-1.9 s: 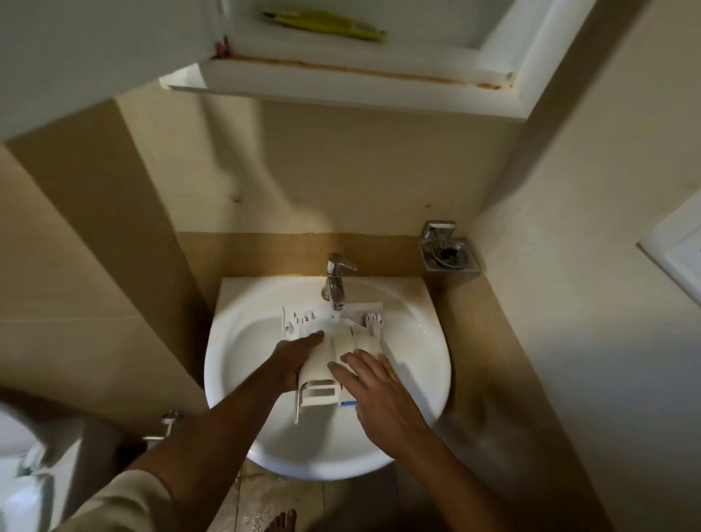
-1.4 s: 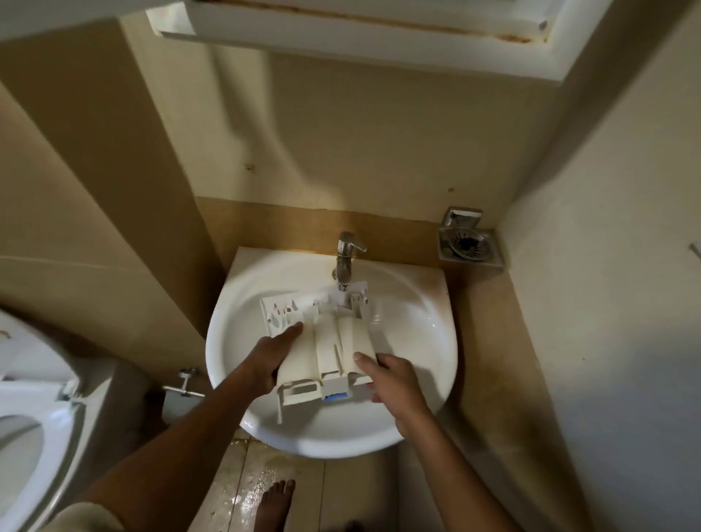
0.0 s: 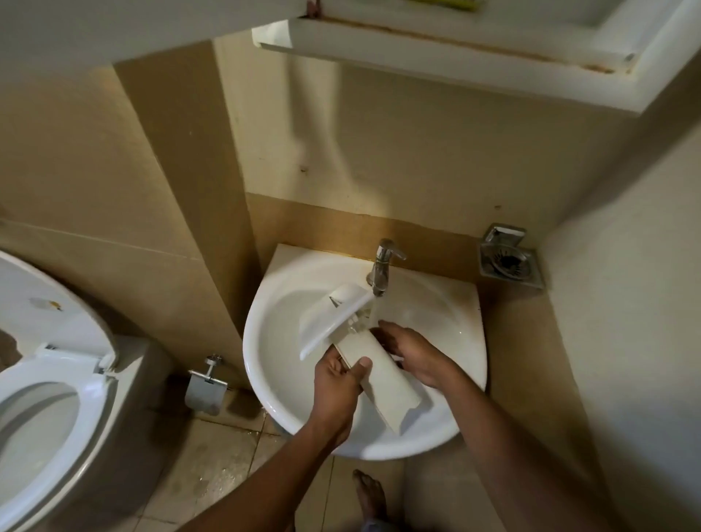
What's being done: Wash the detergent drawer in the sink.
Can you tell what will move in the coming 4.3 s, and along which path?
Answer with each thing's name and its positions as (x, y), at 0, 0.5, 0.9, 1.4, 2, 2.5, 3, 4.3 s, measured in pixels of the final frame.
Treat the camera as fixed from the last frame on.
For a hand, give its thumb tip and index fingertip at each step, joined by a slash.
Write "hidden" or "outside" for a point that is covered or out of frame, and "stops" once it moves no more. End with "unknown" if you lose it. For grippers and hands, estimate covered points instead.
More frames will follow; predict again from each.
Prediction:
white plastic detergent drawer: (361, 353) (351, 333) (344, 342) (337, 332) (349, 323) (369, 310) (375, 334) (338, 317)
left hand: (367, 361)/(366, 342) (332, 375)/(337, 354) (314, 327)/(313, 320) (309, 311)/(311, 308) (317, 297)/(322, 296) (323, 288)/(337, 292) (317, 284)/(352, 292) (294, 283)/(304, 305)
right hand: (379, 320)/(364, 336) (392, 336)/(370, 326) (392, 311)/(381, 316) unknown

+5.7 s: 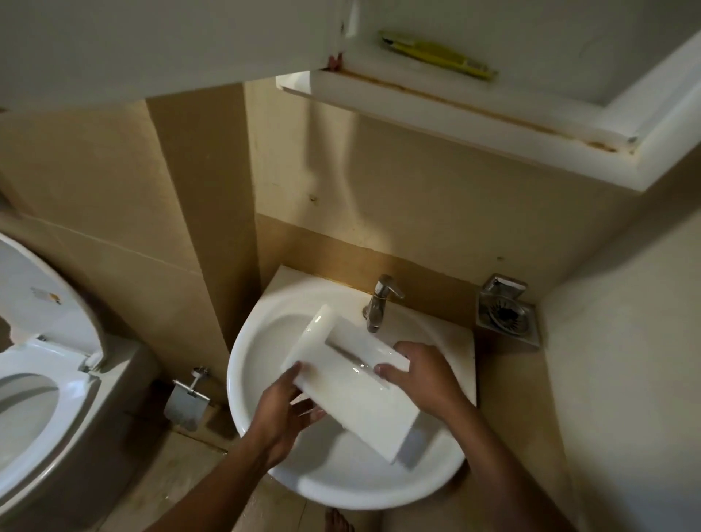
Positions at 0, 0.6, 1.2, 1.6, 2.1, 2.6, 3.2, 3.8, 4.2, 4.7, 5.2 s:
white plastic detergent drawer: (353, 382) (358, 389) (350, 387) (370, 396) (372, 373) (340, 370) (308, 334) (335, 402) (375, 390) (358, 392) (368, 387)
left hand: (299, 365)/(309, 372) (341, 408)/(329, 397) (330, 393)/(322, 378) (343, 405)/(344, 406) (304, 384)/(315, 370) (303, 360)/(300, 341) (345, 398)/(311, 366) (327, 406)/(324, 400) (360, 390)/(360, 383) (340, 395)/(343, 386) (353, 386)/(352, 376)
right hand: (372, 365)/(385, 357) (373, 441)/(375, 432) (361, 481)/(359, 437) (386, 463)/(383, 433) (393, 355)/(398, 350) (368, 355)/(371, 345) (315, 316)/(325, 309) (360, 398)/(370, 414) (396, 390)/(400, 396) (379, 392)/(390, 392) (389, 391)/(398, 392)

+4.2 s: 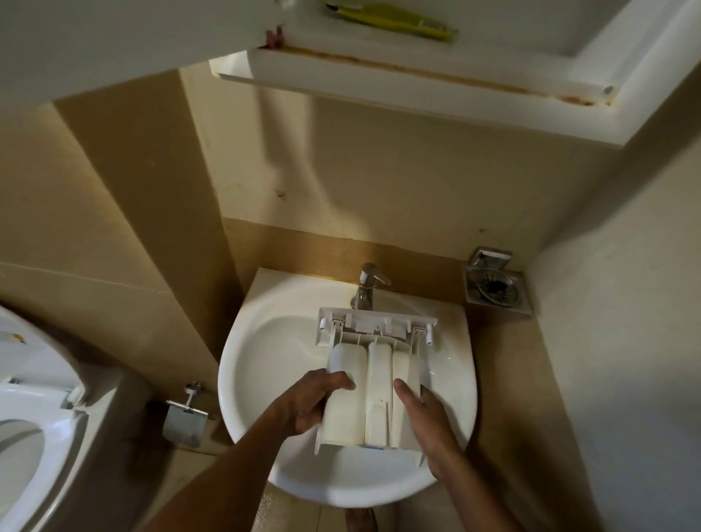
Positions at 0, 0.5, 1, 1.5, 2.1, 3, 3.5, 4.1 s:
white plastic detergent drawer: (373, 384) (357, 388) (366, 382) (344, 374) (350, 393) (386, 366) (340, 377) (332, 376)
left hand: (358, 387)/(357, 378) (338, 396)/(341, 384) (350, 384)/(348, 373) (359, 367)/(347, 356) (314, 371)/(335, 386) (361, 341)/(370, 357) (316, 366)/(331, 376) (316, 365)/(329, 372)
right hand: (395, 381)/(400, 384) (378, 385)/(389, 382) (387, 382)/(397, 381) (372, 383)/(356, 396) (372, 383)/(367, 403) (411, 367)/(421, 367) (361, 370)/(367, 373) (366, 365)/(372, 367)

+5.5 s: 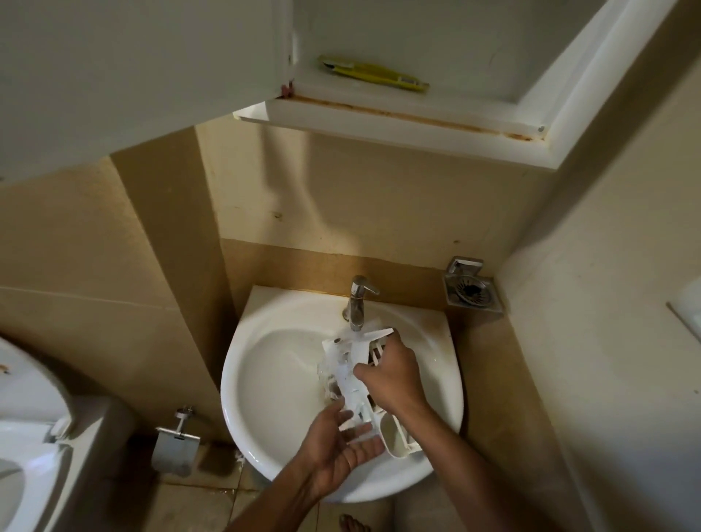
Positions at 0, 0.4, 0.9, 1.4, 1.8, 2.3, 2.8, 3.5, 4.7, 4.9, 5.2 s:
white plastic detergent drawer: (361, 389) (358, 376) (381, 359) (362, 380) (363, 376) (357, 373) (353, 391) (346, 395) (309, 393) (331, 375) (342, 371)
left hand: (351, 402)/(367, 414) (329, 358)/(347, 373) (339, 369)/(357, 376) (347, 420)/(364, 402) (373, 434)/(390, 441) (322, 349)/(342, 374) (343, 365)/(344, 375) (335, 365)/(325, 381) (279, 385)/(281, 374) (311, 393)/(293, 358) (336, 434)/(332, 403)
right hand: (356, 368)/(369, 345) (355, 392)/(349, 348) (360, 400)/(336, 363) (383, 350)/(438, 328) (368, 335)/(388, 316) (364, 383)/(353, 351) (365, 366)/(370, 329) (362, 297)/(360, 289) (343, 363)/(341, 351) (364, 353)/(364, 322) (352, 339)/(347, 310)

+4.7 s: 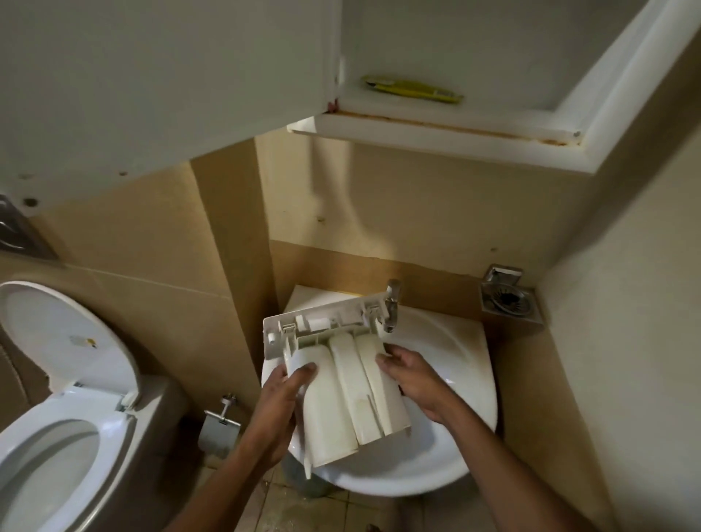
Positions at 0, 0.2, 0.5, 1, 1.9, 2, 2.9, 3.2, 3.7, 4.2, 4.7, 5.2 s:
white plastic detergent drawer: (340, 382) (361, 366) (372, 363) (343, 371) (353, 369) (354, 369) (329, 380) (336, 382) (339, 380) (346, 379) stops
left hand: (313, 369)/(315, 361) (341, 378)/(327, 347) (363, 421)/(361, 392) (261, 417)/(294, 380) unknown
right hand: (373, 357)/(373, 348) (393, 349)/(395, 320) (383, 334)/(379, 307) (331, 315)/(335, 321) (397, 288)/(405, 292) (400, 290)/(409, 293) (347, 354)/(335, 349) (358, 374)/(353, 355) (361, 373)/(380, 366) (365, 366)/(377, 369) (390, 355)/(380, 351) (374, 323)/(371, 325)

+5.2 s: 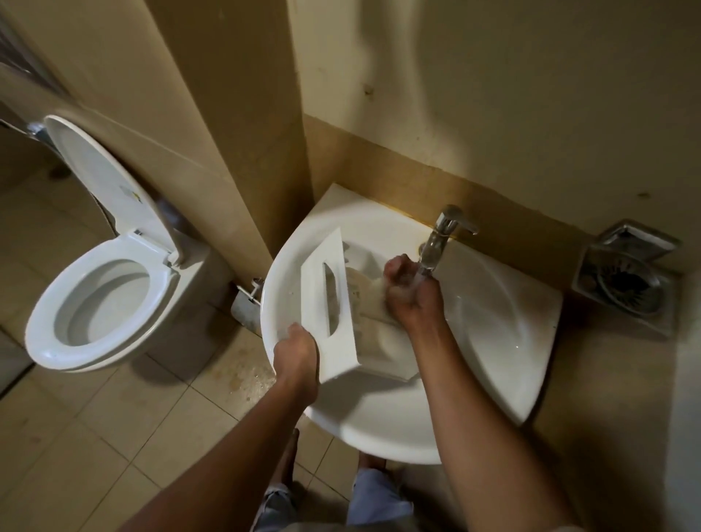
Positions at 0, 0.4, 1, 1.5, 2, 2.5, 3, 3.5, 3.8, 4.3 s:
white plastic detergent drawer: (353, 314) (351, 308) (352, 289) (392, 297) (410, 318) (421, 377) (401, 360) (423, 373) (395, 357) (413, 356)
left hand: (294, 324)/(304, 338) (312, 300)/(321, 325) (305, 276)/(327, 302) (382, 298)/(395, 302) (370, 313)/(354, 341) (442, 284)/(446, 305) (414, 283)/(410, 303) (421, 299)/(425, 309) (433, 287)/(434, 303) (394, 294)/(397, 301)
right hand: (406, 258)/(402, 260) (380, 314)/(371, 300) (418, 288)/(426, 288) (388, 375)/(427, 316) (418, 343)/(451, 292) (450, 351)/(469, 357) (436, 351)/(442, 367) (473, 373)/(478, 390) (440, 359)/(445, 363) (458, 368)/(461, 375)

